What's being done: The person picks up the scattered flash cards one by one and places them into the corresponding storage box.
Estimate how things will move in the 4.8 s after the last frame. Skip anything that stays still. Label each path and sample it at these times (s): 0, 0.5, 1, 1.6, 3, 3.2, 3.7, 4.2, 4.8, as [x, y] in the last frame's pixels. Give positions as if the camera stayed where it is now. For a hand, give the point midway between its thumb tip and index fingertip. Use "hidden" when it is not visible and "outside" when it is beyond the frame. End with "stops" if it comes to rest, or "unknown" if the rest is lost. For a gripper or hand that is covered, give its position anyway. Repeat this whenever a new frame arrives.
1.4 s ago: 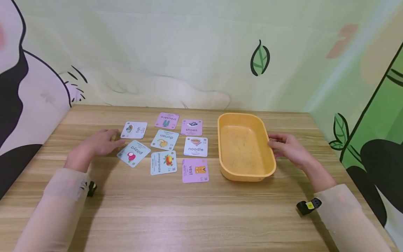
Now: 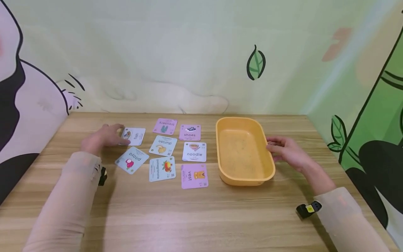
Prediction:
white fish flash card: [132, 137] [131, 137] [129, 138] [128, 137] [135, 129] [139, 129] [151, 130] [166, 132] [187, 137]
left hand: [131, 133] [131, 134] [129, 135] [127, 131] [131, 123] [135, 122] [145, 125] [158, 127] [177, 131]

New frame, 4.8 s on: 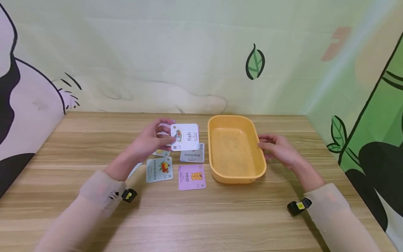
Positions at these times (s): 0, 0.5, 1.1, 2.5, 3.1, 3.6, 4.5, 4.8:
white fish flash card: [185, 137] [205, 138] [219, 146] [226, 165] stops
left hand: [175, 131] [194, 131] [208, 138] [209, 146] [191, 152] [176, 154] [145, 150] [136, 152]

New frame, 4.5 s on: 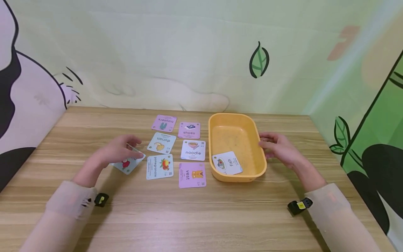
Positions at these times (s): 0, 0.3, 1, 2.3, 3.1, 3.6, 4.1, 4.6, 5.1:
light blue pitaya flash card: [128, 160] [128, 160] [127, 160] [124, 161] [124, 161] [124, 162] [125, 160] [126, 155] [135, 145]
left hand: [146, 147] [137, 149] [133, 155] [132, 154] [133, 152] [128, 150] [127, 147] [126, 142] [130, 134]

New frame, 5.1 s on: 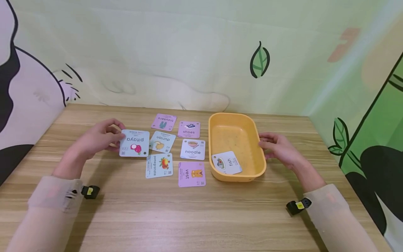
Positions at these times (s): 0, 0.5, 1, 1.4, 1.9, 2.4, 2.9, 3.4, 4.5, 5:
light blue pitaya flash card: [135, 143] [150, 140] [167, 137] [180, 137] [188, 136] [200, 134] [210, 135] [214, 139] [225, 155] [225, 155]
left hand: [129, 133] [142, 132] [157, 131] [168, 131] [175, 129] [187, 128] [197, 128] [202, 130] [208, 136] [195, 135]

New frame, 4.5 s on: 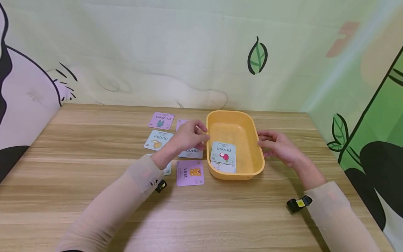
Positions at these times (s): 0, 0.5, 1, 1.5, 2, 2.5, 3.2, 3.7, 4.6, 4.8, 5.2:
left hand: [206, 134] [193, 133] [173, 123] [160, 119] [160, 118] [161, 118] [161, 119] [157, 116] [151, 115] [151, 114] [149, 112]

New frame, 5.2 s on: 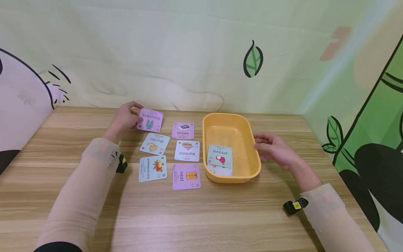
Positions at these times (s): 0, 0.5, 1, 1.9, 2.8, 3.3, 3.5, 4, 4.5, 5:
purple trousers flash card: [150, 120] [150, 118] [152, 117] [168, 120] [187, 128] [198, 139] [202, 141] [212, 147] [213, 150] [217, 160]
left hand: [145, 114] [146, 112] [146, 111] [160, 115] [176, 122] [189, 131] [193, 133] [204, 137] [208, 141] [209, 145]

